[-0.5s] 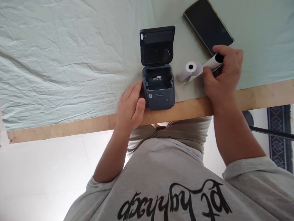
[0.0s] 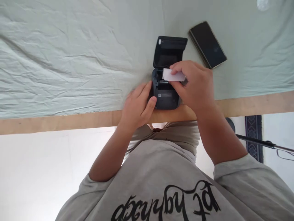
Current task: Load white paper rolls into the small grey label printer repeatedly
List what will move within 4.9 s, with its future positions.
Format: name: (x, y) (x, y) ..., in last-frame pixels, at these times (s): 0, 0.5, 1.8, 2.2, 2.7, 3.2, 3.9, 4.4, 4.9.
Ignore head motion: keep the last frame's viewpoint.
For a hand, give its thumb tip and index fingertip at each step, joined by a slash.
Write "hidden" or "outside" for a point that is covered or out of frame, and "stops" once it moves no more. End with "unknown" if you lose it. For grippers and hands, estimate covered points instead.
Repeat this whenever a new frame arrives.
thin white paper roll with black core: (174, 75) (169, 71) (167, 87) (166, 95) stops
left hand: (155, 97)/(153, 81) (153, 96)/(151, 82) (176, 45)/(162, 30) (192, 21)/(185, 42) (191, 57)/(179, 69) (192, 58)/(180, 68) (191, 59)/(180, 63) (201, 49)/(177, 63) (176, 34)/(186, 50)
right hand: (169, 80)/(166, 77) (167, 77)/(167, 75) (168, 108)/(161, 100) (169, 107)/(162, 101) (169, 107)/(161, 100) (169, 107)/(162, 101) (171, 109)/(164, 101) (172, 109)/(165, 103) (172, 108)/(164, 104)

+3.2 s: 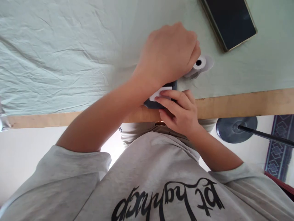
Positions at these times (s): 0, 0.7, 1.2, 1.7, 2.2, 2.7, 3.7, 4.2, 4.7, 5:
small grey label printer: (163, 90) (164, 88) (163, 87) (162, 86) (159, 82) (160, 83) (161, 87) (159, 86) (156, 87) (156, 87)
thin white paper roll with black core: (160, 94) (161, 94) (161, 92) (162, 94) (160, 95) (160, 95) (160, 95) (160, 95) (160, 95) (157, 83)
left hand: (195, 41)/(182, 55) (194, 43)/(182, 48) (203, 28)/(177, 49) (156, 8)/(185, 30) (158, 109)/(144, 75) (160, 109)/(146, 75) (157, 108)/(145, 81) (152, 108)/(144, 79) (153, 109)/(144, 82) (153, 109)/(143, 82)
right hand: (163, 107)/(154, 101) (164, 110)/(156, 101) (167, 110)/(158, 104) (166, 109)/(156, 105) (170, 104)/(170, 86) (168, 105)/(177, 76) (173, 104)/(178, 79) (173, 92)/(179, 72) (177, 59)/(175, 55) (163, 79)/(159, 75)

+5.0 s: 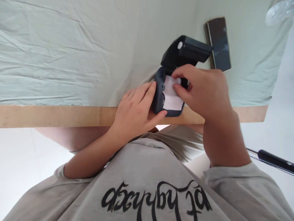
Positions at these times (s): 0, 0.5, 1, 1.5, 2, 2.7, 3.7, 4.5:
thick white paper roll: (200, 80) (200, 80) (200, 80) (200, 80) (196, 83) (194, 87) (206, 82) (173, 90)
thin white paper roll with black core: (172, 88) (246, 68) (232, 77) (223, 82) stops
left hand: (166, 112)/(157, 84) (159, 108)/(158, 84) (162, 108)/(159, 83) (160, 107)/(161, 81) (162, 108)/(159, 83) (161, 108)/(161, 81) (161, 109)/(159, 83) (165, 112)/(161, 84)
right hand: (177, 86)/(174, 80) (220, 84)/(227, 63) unknown

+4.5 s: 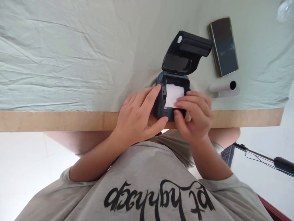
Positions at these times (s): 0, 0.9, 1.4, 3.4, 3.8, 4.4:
thick white paper roll: (175, 95) (176, 98) (177, 108) stops
left hand: (166, 117)/(162, 89) (164, 123)/(169, 106) (166, 125)/(173, 95) (169, 117)/(159, 86) (172, 121)/(160, 86) (170, 118)/(157, 87)
right hand: (178, 108)/(175, 107) (206, 82)/(237, 42) (186, 94)/(188, 75) unknown

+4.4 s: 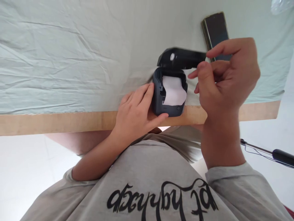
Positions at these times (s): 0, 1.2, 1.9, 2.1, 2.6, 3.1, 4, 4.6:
thick white paper roll: (173, 88) hidden (201, 87) stops
thin white paper roll with black core: (224, 80) (224, 80) (224, 80) (224, 83) (226, 88) (217, 114) (204, 113) (204, 106)
left hand: (168, 115)/(154, 85) (158, 113)/(157, 85) (158, 112)/(157, 85) (159, 112)/(157, 85) (165, 119)/(154, 87) (164, 121)/(153, 92) (164, 124)/(154, 95) (162, 123)/(155, 94)

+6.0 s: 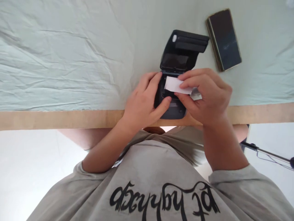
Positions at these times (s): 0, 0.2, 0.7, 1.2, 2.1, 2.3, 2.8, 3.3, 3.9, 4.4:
thin white paper roll with black core: (178, 85) (177, 86) (176, 91) (180, 80) (174, 95) (174, 94) (174, 93) (172, 97) (173, 104) (176, 105)
left hand: (169, 98)/(164, 75) (168, 98)/(165, 75) (173, 103)/(173, 79) (170, 98)/(161, 72) (167, 93)/(162, 73) (172, 93)/(163, 72) (168, 85)/(169, 62) unknown
right hand: (178, 90)/(179, 92) (177, 90)/(177, 91) (176, 96)/(186, 97) (181, 86)/(183, 88) (173, 117)/(171, 115) (174, 117)/(172, 115) (177, 118)/(173, 114) (178, 119)/(174, 117) stops

